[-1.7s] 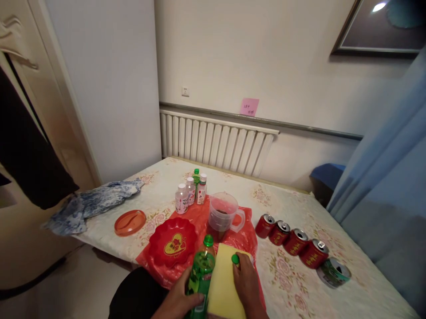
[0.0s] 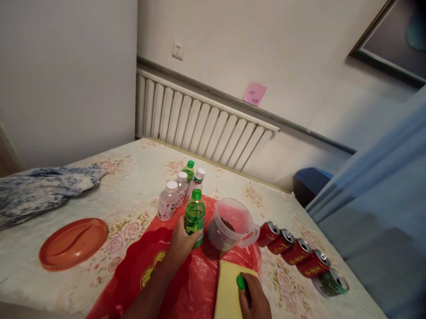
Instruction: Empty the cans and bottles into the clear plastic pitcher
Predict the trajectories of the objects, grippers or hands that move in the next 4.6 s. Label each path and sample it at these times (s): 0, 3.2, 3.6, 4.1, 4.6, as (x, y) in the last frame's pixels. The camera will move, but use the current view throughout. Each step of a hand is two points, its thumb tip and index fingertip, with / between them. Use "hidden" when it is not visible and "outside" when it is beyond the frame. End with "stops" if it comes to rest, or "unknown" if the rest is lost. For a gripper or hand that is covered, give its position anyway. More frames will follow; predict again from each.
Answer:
green plastic bottle: (195, 218) (214, 242) stops
clear plastic pitcher: (228, 227) (267, 246) (267, 244) stops
left hand: (200, 228)/(192, 215) (212, 257)/(212, 242) stops
right hand: (240, 288)/(240, 276) (279, 210)/(300, 226) (277, 208)/(299, 222) (276, 206)/(298, 219) (274, 206)/(298, 219)

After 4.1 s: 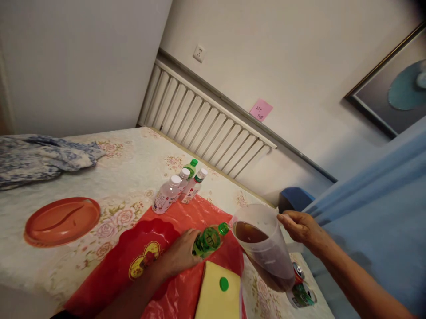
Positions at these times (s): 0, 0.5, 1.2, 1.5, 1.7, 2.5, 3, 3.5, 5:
green plastic bottle: (209, 241) (209, 241) (209, 241) (209, 240) (209, 240) (209, 240) (209, 241) (209, 240) (198, 223)
clear plastic pitcher: (263, 245) (263, 245) (264, 245) (264, 244) (264, 245) (264, 244) (263, 244) (262, 244) (234, 228)
left hand: (205, 253)/(204, 243) (207, 252)/(205, 243) (203, 254)/(203, 243) (204, 254)/(204, 243) (203, 254)/(203, 243) (204, 254)/(205, 241) (207, 253)/(206, 240) (206, 253)/(205, 241) (196, 237)/(197, 220)
right hand: (276, 214)/(292, 229) (275, 214)/(293, 229) (276, 214)/(294, 229) (277, 213)/(294, 228) (277, 213)/(294, 227) (276, 213)/(293, 227) (275, 212)/(291, 226) (273, 214)/(291, 227) (263, 224)/(268, 239)

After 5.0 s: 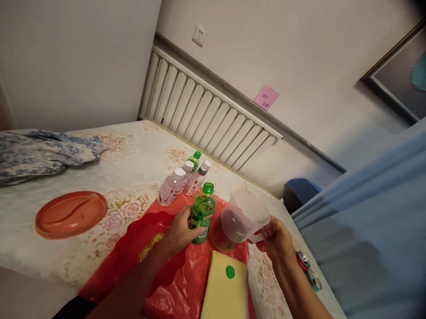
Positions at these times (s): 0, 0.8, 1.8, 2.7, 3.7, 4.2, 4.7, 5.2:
green plastic bottle: (202, 214) (191, 209) (231, 277) (230, 281) (230, 281) (231, 280) (233, 275) (244, 273)
green bottle cap: (230, 271) (230, 271) hidden (264, 252) (262, 254) (262, 255) (262, 255) (273, 257)
clear plastic pitcher: (240, 220) (220, 217) stops
left hand: (201, 228)/(201, 212) (191, 220)/(188, 201) (222, 303)/(232, 268) (221, 299)/(231, 272) (221, 300)/(234, 269) (221, 298)/(235, 267) (223, 294)/(235, 266) (232, 297)/(239, 261)
right hand: (269, 216)/(275, 230) (245, 219)/(246, 231) (234, 273)/(233, 271) (266, 255)/(258, 249) (264, 258)/(258, 250) (260, 257)/(262, 256) (233, 290)/(235, 268) (239, 277)/(246, 265)

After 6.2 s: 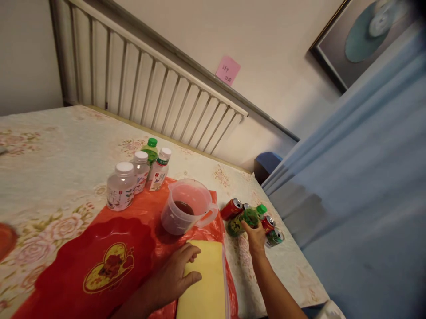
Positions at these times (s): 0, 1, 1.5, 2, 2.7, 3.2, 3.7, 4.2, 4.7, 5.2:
green plastic bottle: (245, 222) (241, 219) (241, 219) (242, 220) (270, 232) stops
clear bottle with white label and green neck band: (159, 170) (159, 170) (159, 170) (159, 170) (159, 170) (159, 170) (155, 178) (166, 167) (206, 193) (251, 311)
white translucent bottle cap: (166, 152) (166, 152) (166, 152) (166, 152) (166, 152) (166, 152) (163, 160) (184, 151) (260, 168) (312, 271)
left hand: (195, 276)/(202, 258) (193, 277)/(201, 258) (193, 278)/(201, 259) (192, 279)/(201, 260) (185, 278)/(189, 267) (172, 255)/(174, 251) (166, 250)/(168, 246) (170, 258)/(171, 252) (195, 297)/(194, 278) (192, 294)/(193, 281)
right hand: (243, 220)/(249, 216) (232, 229)/(235, 226) (229, 225)/(235, 226) (230, 227)/(236, 226) (244, 215)/(247, 211) (178, 163)/(175, 154) (160, 168)/(156, 159) (181, 154)/(177, 149) (250, 176)/(243, 164) (299, 281)/(288, 271)

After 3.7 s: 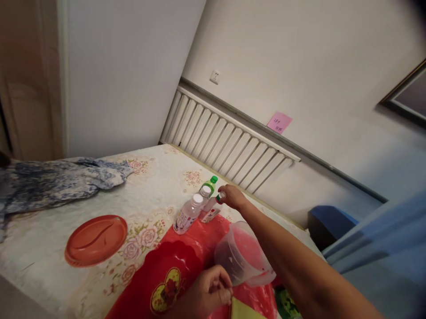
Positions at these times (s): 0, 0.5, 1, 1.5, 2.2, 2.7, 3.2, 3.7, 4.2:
clear bottle with white label and green neck band: (212, 208) (225, 201) (277, 243) outside outside outside outside outside outside
white translucent bottle cap: (222, 194) (245, 190) (351, 235) outside outside outside outside outside outside
left hand: (233, 294)/(230, 289) (237, 307)/(234, 300) outside outside outside unknown
right hand: (220, 201)/(217, 192) (243, 194)/(240, 188) (344, 243)/(327, 225) outside outside outside outside outside outside

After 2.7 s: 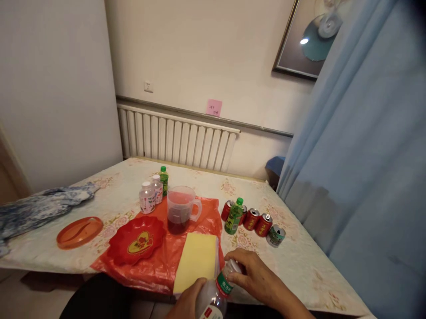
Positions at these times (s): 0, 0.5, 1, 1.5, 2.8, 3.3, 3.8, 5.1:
clear plastic pitcher: (180, 210) (180, 210) (180, 210) (180, 210) (178, 210) (180, 198) hidden (233, 247)
clear bottle with white label and green neck band: (213, 300) (198, 294) (182, 278) (176, 278) hidden (157, 283) (170, 277) (184, 276)
white translucent bottle cap: (233, 268) (227, 260) (232, 254) (224, 246) (201, 249) stops
right hand: (229, 276)/(223, 262) (223, 268)/(220, 256) (231, 251)/(233, 249) (222, 244)/(223, 241) (191, 201)/(193, 211) (194, 186)/(198, 196) unknown

